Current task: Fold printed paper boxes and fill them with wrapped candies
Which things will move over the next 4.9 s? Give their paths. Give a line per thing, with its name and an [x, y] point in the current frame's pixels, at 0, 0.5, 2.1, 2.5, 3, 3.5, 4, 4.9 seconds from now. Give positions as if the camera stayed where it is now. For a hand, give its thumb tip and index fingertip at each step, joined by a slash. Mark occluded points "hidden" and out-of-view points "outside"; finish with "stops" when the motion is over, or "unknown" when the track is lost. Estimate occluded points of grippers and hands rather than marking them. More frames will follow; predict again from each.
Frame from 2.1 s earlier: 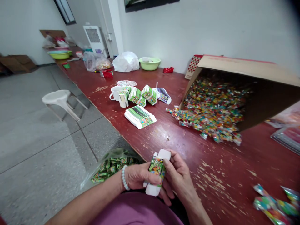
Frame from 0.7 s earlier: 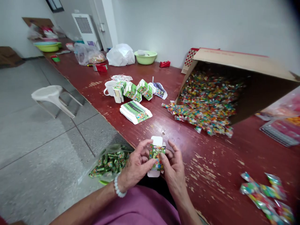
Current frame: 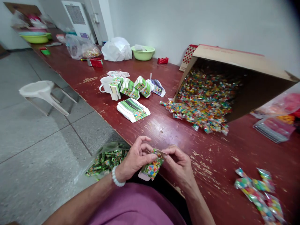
green printed paper box: [152, 165] [151, 163] [124, 169] [141, 154] [138, 155] [138, 161] [140, 165] [133, 159]
colorful wrapped candy: hidden hidden [166, 118] [148, 138] hidden hidden hidden hidden
left hand: [157, 155]/[154, 145] [154, 145]/[164, 150] [120, 180]/[124, 172] [144, 155]/[148, 150] [138, 143]/[146, 149] [143, 151]/[146, 149] [147, 150]/[151, 149] [136, 142]/[142, 144]
right hand: [163, 154]/[162, 155] [159, 153]/[158, 153] [165, 118]/[164, 118] [153, 137]/[154, 131] [154, 149]/[152, 143] [146, 156]/[151, 144] [148, 156]/[146, 158] [129, 169]/[132, 148]

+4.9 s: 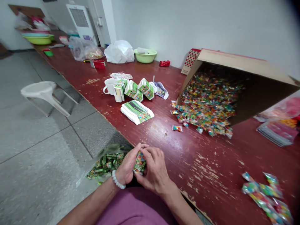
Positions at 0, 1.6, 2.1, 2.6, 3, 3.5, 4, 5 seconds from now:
green printed paper box: [143, 115] [143, 156] [151, 161] [152, 163] [153, 164] [154, 165] [152, 158] [153, 165]
left hand: [142, 144]/[148, 147] [140, 155]/[158, 160] [151, 169]/[166, 169] [157, 169]/[161, 176] [160, 172]/[164, 173] [159, 182]/[160, 176] [162, 161]/[161, 163] [155, 156]/[156, 154]

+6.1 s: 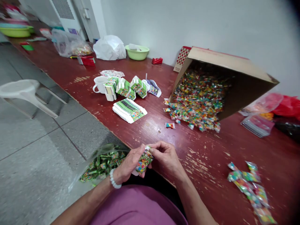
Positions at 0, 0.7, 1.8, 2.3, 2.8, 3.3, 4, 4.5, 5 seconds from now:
green printed paper box: [144, 162] [142, 140] [143, 159] [145, 156] [142, 159] [143, 160] [143, 161] [138, 157] hidden
colorful wrapped candy: [170, 126] [169, 125] [150, 149] [151, 149] hidden hidden hidden hidden hidden
left hand: [145, 145]/[156, 152] [149, 139]/[145, 133] [149, 166]/[152, 157] [153, 162]/[154, 153] [145, 144]/[151, 152] [147, 146]/[149, 147] [145, 142]/[155, 145] [142, 141]/[147, 140] [112, 143]/[113, 138]
right hand: [149, 149]/[149, 151] [170, 124]/[168, 120] [153, 153]/[151, 139] [158, 148]/[154, 143] [158, 150]/[154, 144] [149, 153]/[151, 144] [148, 150]/[150, 153] [134, 169]/[140, 144] [138, 150]/[142, 135]

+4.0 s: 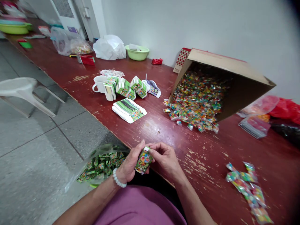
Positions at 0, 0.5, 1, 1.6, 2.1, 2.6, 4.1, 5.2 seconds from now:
green printed paper box: [143, 161] [138, 157] hidden hidden hidden hidden hidden hidden
green printed paper box: [136, 114] [136, 114] [136, 114] [137, 114] [146, 135] [147, 163] [147, 161] [146, 160]
left hand: [145, 142]/[155, 145] [142, 141]/[147, 140] [111, 143]/[112, 137] [137, 120]/[133, 114] [142, 134]/[138, 133] [146, 171]/[156, 171] [150, 153]/[146, 142] [149, 147]/[154, 144]
right hand: [149, 150]/[150, 153] [134, 169]/[140, 143] [138, 150]/[142, 135] [149, 145]/[146, 141] [157, 137]/[159, 131] unknown

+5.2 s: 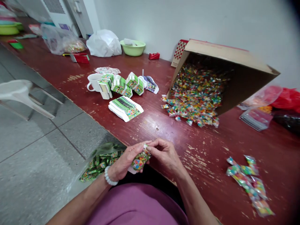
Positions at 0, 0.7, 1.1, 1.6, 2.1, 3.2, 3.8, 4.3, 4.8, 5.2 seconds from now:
green printed paper box: [141, 159] [142, 139] [134, 149] [137, 140] [145, 157] [137, 157] [136, 157] [120, 160] hidden hidden
colorful wrapped candy: hidden hidden [175, 113] [153, 142] [149, 147] hidden hidden hidden hidden hidden
left hand: [145, 145]/[151, 142] [148, 134]/[145, 129] [135, 145]/[136, 138] [138, 139]/[136, 133] [151, 160]/[152, 151] [142, 140]/[147, 146] [142, 141]/[149, 141] [122, 144]/[128, 145] [106, 144]/[108, 141] [112, 135]/[114, 131]
right hand: [147, 148]/[147, 151] [165, 119]/[163, 115] [173, 114]/[171, 112] [158, 141]/[157, 141] [152, 145]/[150, 141] [145, 150]/[143, 150] [141, 156]/[141, 151] [120, 173]/[120, 148] [133, 113]/[141, 109] [139, 112]/[143, 110]

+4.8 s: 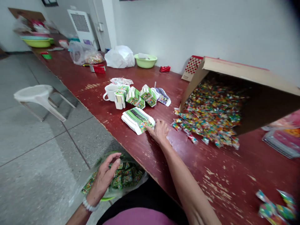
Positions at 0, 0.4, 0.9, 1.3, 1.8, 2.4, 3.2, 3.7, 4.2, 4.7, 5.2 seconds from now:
green printed paper box: [145, 124] [147, 125] [145, 129] [149, 171] [156, 176] [155, 176] [157, 164] [159, 170] [158, 181] [156, 182] [155, 178]
left hand: [120, 159]/[121, 155] [128, 150]/[128, 144] [129, 134]/[127, 127] [148, 180]/[165, 179] [163, 195]/[171, 190] [165, 187]/[165, 188] [167, 175]/[164, 172] [162, 169]/[158, 155] [162, 171]/[158, 165] [157, 161]/[164, 162] [156, 160]/[163, 169]
right hand: [147, 126]/[155, 121] [153, 124]/[157, 123] [156, 127]/[157, 130] [159, 151]/[159, 152] [167, 153]/[164, 147] [163, 174]/[161, 174] [166, 161]/[164, 169] [168, 162]/[164, 157] [165, 167]/[164, 168] [165, 170]/[163, 173] [160, 164]/[160, 166]

